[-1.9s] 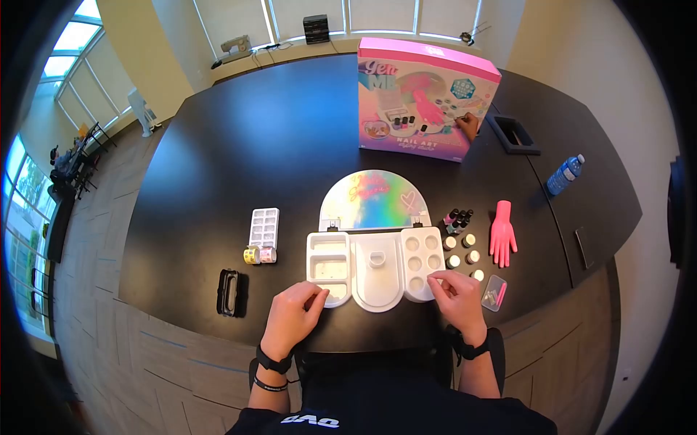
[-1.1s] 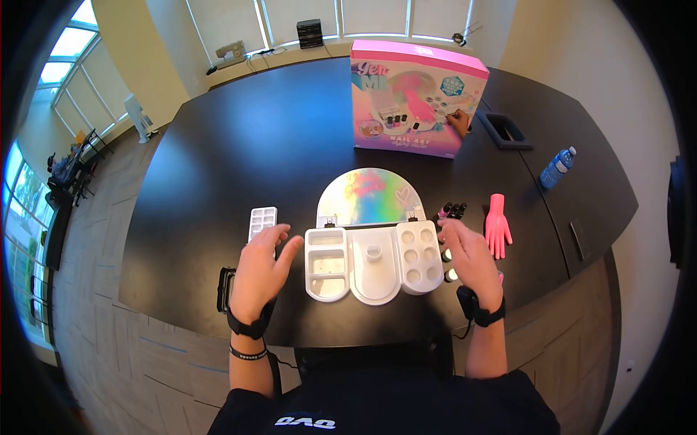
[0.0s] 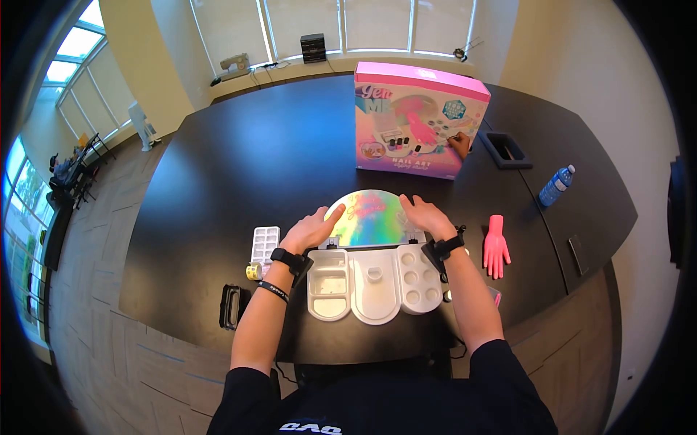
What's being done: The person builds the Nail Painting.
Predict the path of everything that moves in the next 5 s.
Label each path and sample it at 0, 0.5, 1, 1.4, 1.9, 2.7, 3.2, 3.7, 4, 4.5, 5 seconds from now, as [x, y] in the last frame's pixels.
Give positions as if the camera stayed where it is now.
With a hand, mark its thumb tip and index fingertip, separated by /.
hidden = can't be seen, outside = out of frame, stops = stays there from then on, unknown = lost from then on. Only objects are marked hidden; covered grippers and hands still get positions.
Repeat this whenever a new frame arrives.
holographic semicircular lid of the nail studio case: [372, 219] [370, 208] [371, 211] [374, 219] [373, 226] [373, 231] stops
left hand: [343, 204]/[325, 210] [321, 191]/[317, 199] [302, 220]/[303, 207] [305, 232]/[305, 217] [304, 240]/[305, 223] [312, 249]/[313, 233] [316, 260]/[313, 236] [318, 263]/[313, 237] [319, 264]/[313, 238] [316, 265]/[306, 236] [313, 276]/[313, 258]
right hand: [398, 194]/[414, 196] [405, 189]/[422, 187] [421, 209]/[431, 199] [427, 224]/[433, 213] [425, 233]/[432, 221] [419, 246]/[431, 225] [415, 255]/[431, 227] [415, 255]/[431, 227] [415, 255]/[431, 228] [423, 254]/[438, 228] [484, 237]/[496, 220]

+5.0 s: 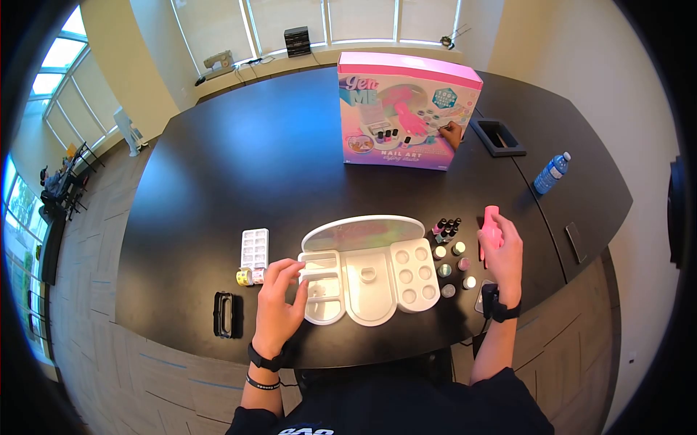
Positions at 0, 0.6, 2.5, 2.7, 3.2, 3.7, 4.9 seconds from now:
pink practice hand: [489, 234] [491, 236] [494, 236] [495, 234] [503, 229] [442, 251] [374, 271]
left hand: [304, 281]/[302, 262] [309, 291]/[308, 274] [314, 294]/[312, 280] [314, 294]/[310, 281] [313, 295]/[311, 281] [329, 296]/[327, 278] [372, 317]/[361, 265]
right hand: [480, 231]/[492, 212] [486, 238]/[502, 218] [489, 242]/[504, 221] [490, 240]/[506, 217] [497, 234]/[516, 212] [434, 267]/[453, 221] [378, 279]/[390, 245]

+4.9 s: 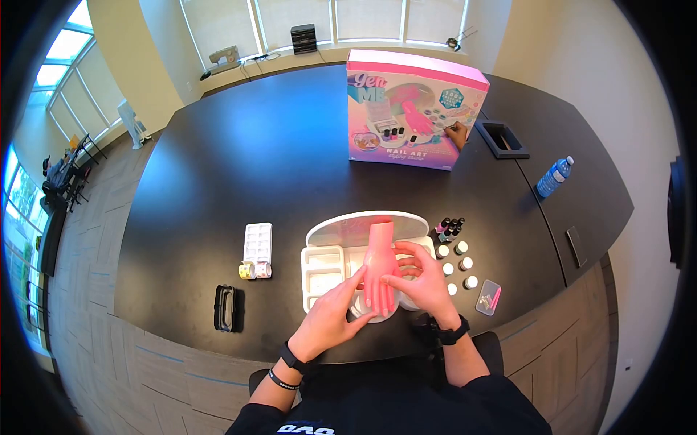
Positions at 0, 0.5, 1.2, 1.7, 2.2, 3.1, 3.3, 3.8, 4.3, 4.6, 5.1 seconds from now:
left hand: [375, 313]/[366, 261] [365, 308]/[361, 263] [363, 310]/[359, 273] stops
right hand: [381, 276]/[394, 242] [382, 276]/[388, 251] [379, 280]/[385, 256] [377, 281]/[382, 259] [376, 282]/[381, 262] [374, 284]/[381, 264] [374, 284]/[382, 265] [373, 281]/[381, 258] [375, 280]/[381, 258] [377, 281]/[383, 258] [388, 278]/[395, 256]

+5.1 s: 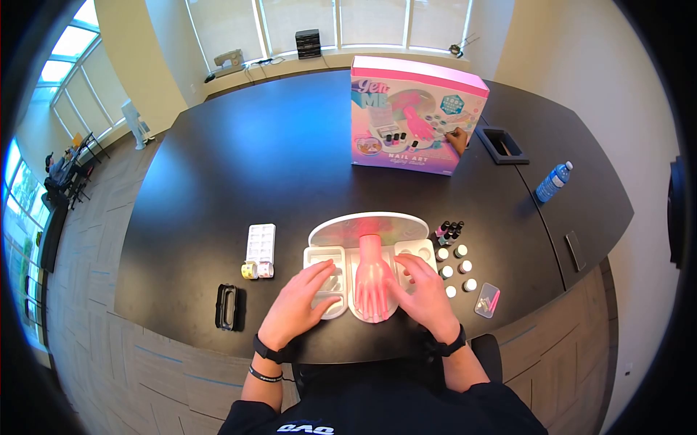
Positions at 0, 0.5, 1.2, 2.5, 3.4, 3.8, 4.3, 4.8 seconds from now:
white rectangular compartment tray: [260, 244] [260, 244] [267, 237] [284, 227] [320, 243] stops
left hand: [338, 299]/[335, 262] [277, 242]/[265, 222] [275, 244]/[255, 225] [300, 232]/[265, 203] [337, 247]/[302, 224] [339, 250]/[307, 227] [336, 256]/[305, 226] [313, 268]/[274, 224]
right hand: [389, 279]/[396, 257] [407, 272]/[414, 252] [420, 272]/[429, 253] [422, 273]/[428, 258] [429, 275]/[433, 263] [430, 277]/[434, 264] stops

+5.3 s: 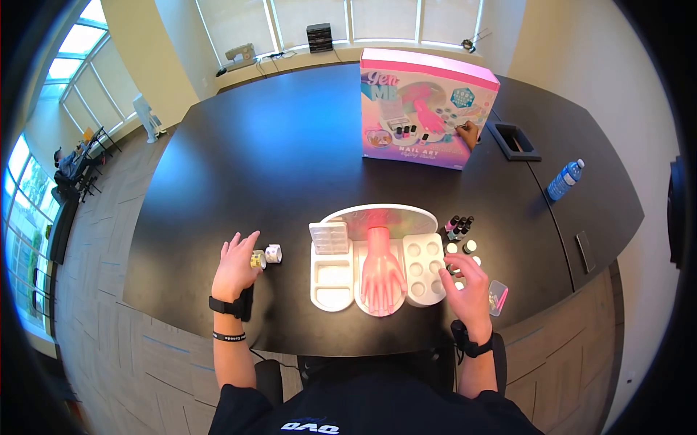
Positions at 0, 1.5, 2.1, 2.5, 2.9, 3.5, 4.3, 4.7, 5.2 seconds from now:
yellow sticker roll: [257, 260] [319, 270] stops
white and lilac sticker roll: [273, 253] [273, 253] [273, 253] [273, 253] [273, 253] [273, 253] [275, 255] [285, 256] [323, 263]
left hand: [259, 269]/[255, 229] [319, 275]/[324, 260] [324, 278]/[327, 267] [322, 279]/[327, 268] [320, 278]/[326, 264] [269, 258]/[273, 227] [267, 256]/[277, 235] [282, 257]/[285, 245] [319, 269]/[321, 252]

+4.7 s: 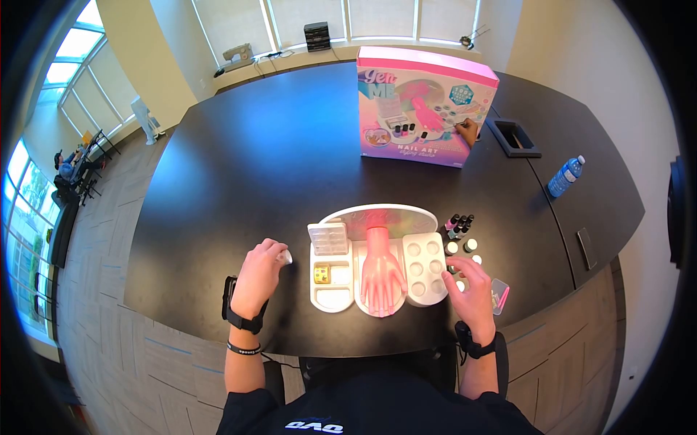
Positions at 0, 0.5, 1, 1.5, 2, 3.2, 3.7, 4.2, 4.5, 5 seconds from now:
white and lilac sticker roll: [284, 258] [322, 264] [339, 273] stops
left hand: [281, 258]/[284, 246] [318, 270]/[319, 253] [335, 277]/[339, 265] [337, 277]/[343, 264] [336, 277]/[343, 265] [335, 278]/[336, 268] [331, 285]/[334, 275] [330, 288]/[332, 277] [325, 287]/[327, 280] [324, 289]/[325, 281]
right hand: [444, 273]/[448, 261] [442, 272]/[447, 261] [443, 272]/[447, 261] [444, 271]/[448, 260] [444, 272]/[448, 261] [466, 260]/[469, 249] [470, 219]/[473, 211] [452, 217]/[453, 209] stops

